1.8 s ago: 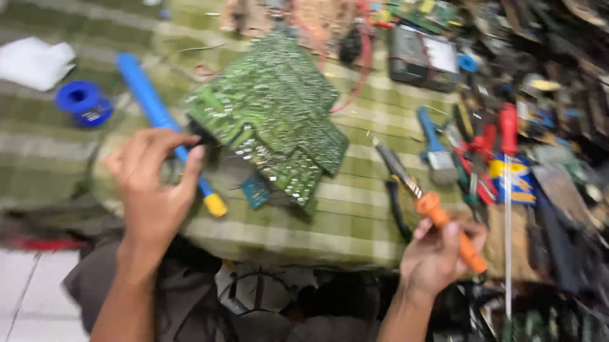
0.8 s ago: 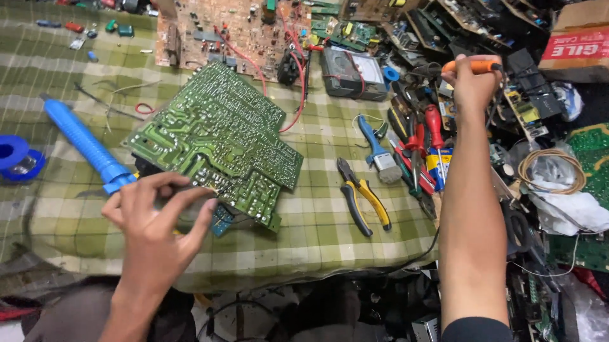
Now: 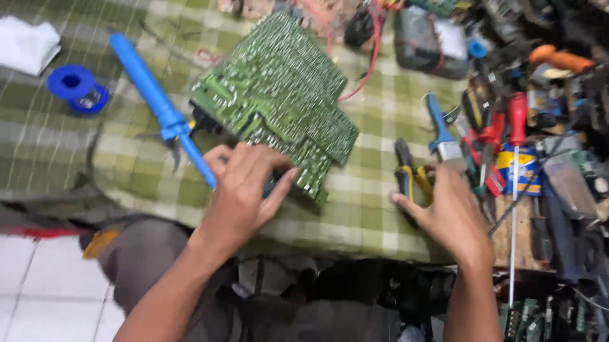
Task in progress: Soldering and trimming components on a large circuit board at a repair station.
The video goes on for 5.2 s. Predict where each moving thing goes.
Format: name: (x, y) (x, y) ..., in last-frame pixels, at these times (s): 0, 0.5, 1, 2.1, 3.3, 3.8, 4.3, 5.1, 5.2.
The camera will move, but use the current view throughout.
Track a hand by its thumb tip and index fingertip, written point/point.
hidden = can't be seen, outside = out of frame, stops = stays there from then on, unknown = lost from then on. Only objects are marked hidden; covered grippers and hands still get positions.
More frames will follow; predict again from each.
yellow and black cutting pliers: (411, 179) (374, 215) (345, 217) (339, 219) (350, 222) (354, 211) (383, 197) (352, 210) (352, 211)
thin black wire: hidden hidden (294, 190) (298, 191) (309, 206) (309, 195) (304, 195) (294, 196) (292, 197)
left hand: (294, 169)/(292, 170) (293, 185)/(292, 180) (289, 198)/(293, 189) (290, 200)/(294, 190) (307, 211)/(305, 206) (305, 199)/(305, 196) (297, 194)/(303, 188) (298, 207)/(298, 190) (297, 206)/(301, 192)
right hand: (394, 198)/(426, 172) (374, 233)/(380, 235) (335, 237)/(346, 243) (328, 241)/(339, 243) (331, 223)/(344, 214) (334, 213)/(346, 208) (364, 205)/(384, 191) (341, 217)/(362, 230) (340, 220)/(364, 234)

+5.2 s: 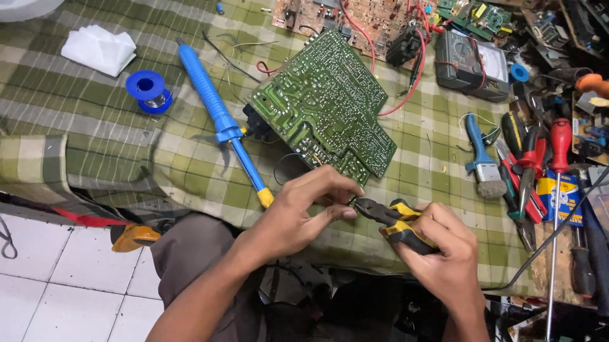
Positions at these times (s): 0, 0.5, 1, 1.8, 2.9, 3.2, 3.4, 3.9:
yellow and black cutting pliers: (396, 221) (397, 223) (397, 223) (394, 225) (402, 233) (403, 237) stops
thin black wire: (350, 201) (352, 204) (352, 204) (352, 206) (359, 206) (364, 212) stops
left hand: (354, 211)/(360, 197) (353, 211)/(360, 199) (354, 213)/(361, 201) (354, 215)/(360, 203) (360, 213)/(350, 213) (367, 219)/(353, 219) stops
right hand: (388, 228)/(413, 244) (386, 230)/(417, 248) (383, 232)/(414, 246) (389, 243)/(394, 216) (388, 237)/(417, 258) (393, 245)/(421, 264) (395, 248)/(423, 267) (394, 248)/(417, 266)

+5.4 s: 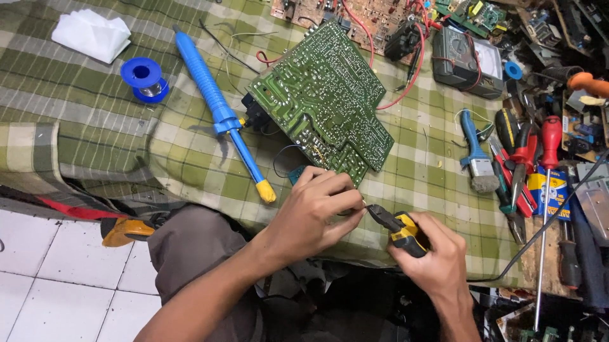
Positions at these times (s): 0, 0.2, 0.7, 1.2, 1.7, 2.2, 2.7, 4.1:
yellow and black cutting pliers: (401, 229) (400, 226) (403, 226) (404, 229) (406, 227) (408, 228) (396, 239) (387, 249)
left hand: (364, 209)/(353, 211) (361, 207)/(351, 209) (370, 210)/(362, 205) (370, 210)/(364, 210) (372, 210)/(368, 208) (370, 210)/(364, 212) (373, 210)/(367, 212) (366, 211)/(354, 222)
right hand: (395, 241)/(404, 220) (391, 232)/(404, 215) (388, 232)/(404, 213) (395, 234)/(410, 215) (407, 233)/(419, 215) (404, 230)/(426, 212) (389, 250)/(382, 261) (383, 257)/(372, 268)

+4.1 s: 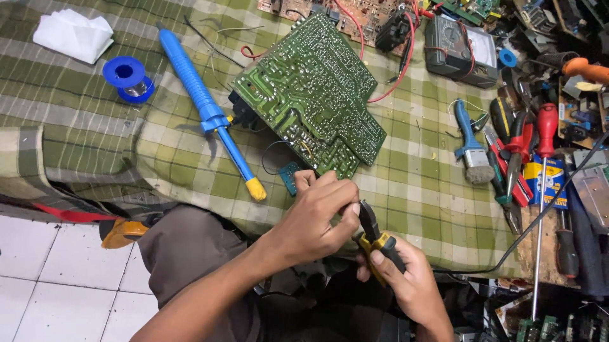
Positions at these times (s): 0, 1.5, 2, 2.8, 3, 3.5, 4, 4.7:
yellow and black cutting pliers: (377, 243) (382, 244) (389, 243) (407, 194) stops
thin black wire: hidden (368, 209) (370, 208) (366, 216) (366, 219) (366, 228) stops
left hand: (352, 205)/(341, 217) (368, 219)/(353, 221) (363, 213)/(354, 216) (348, 208)/(346, 218) (335, 211)/(350, 220) (341, 222)/(356, 225) (343, 220)/(345, 224) (342, 220)/(347, 228)
right hand: (372, 251)/(363, 262) (374, 257)/(368, 241) (376, 254)/(381, 230) (367, 224)/(369, 212) (366, 222)/(368, 216) (371, 229)/(374, 229) (365, 224)/(372, 222) (372, 220)/(370, 221)

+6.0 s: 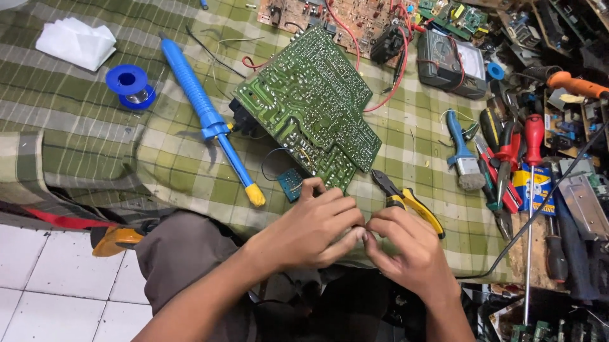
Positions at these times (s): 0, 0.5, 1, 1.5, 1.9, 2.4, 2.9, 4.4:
thin black wire: (365, 231) (363, 226) (360, 222) stops
left hand: (361, 231)/(350, 229) (351, 211)/(335, 220) (351, 211)/(343, 218) (355, 216)/(342, 218) stops
right hand: (363, 232)/(371, 229) (405, 227)/(404, 218) (364, 226)/(372, 204) (365, 218)/(359, 224) (365, 219)/(364, 216) (364, 228)/(372, 208) (366, 220)/(363, 237) (364, 220)/(362, 229)

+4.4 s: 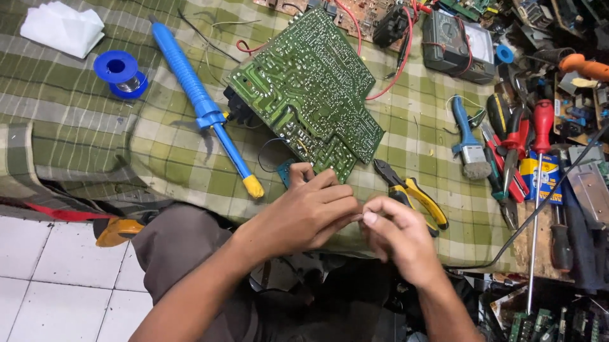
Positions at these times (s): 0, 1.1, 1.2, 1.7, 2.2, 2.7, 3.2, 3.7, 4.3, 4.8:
yellow and black cutting pliers: (406, 192) (406, 192) (406, 192) (406, 192) (406, 192) (406, 192) (406, 192) (406, 192) (409, 187) (383, 232)
thin black wire: (361, 216) (357, 210) (358, 211) (360, 211) (363, 213) (356, 204) (359, 202) (358, 199) (346, 164) (360, 191)
left hand: (356, 210)/(343, 215) (353, 205)/(338, 213) (352, 206)/(341, 213) (353, 208)/(341, 212) (356, 208)/(346, 213) (349, 200)/(345, 204) (351, 203)/(348, 197) (338, 190)/(347, 198) (332, 176)/(344, 167) (352, 200)/(356, 189)
right hand: (366, 214)/(364, 223) (364, 213)/(367, 209) (373, 215)/(364, 210) (369, 220)/(372, 203) (372, 213)/(372, 208) (372, 203)/(360, 201) (369, 203)/(364, 204) (362, 203)/(365, 203) (406, 199)/(424, 194) (375, 250)/(386, 242)

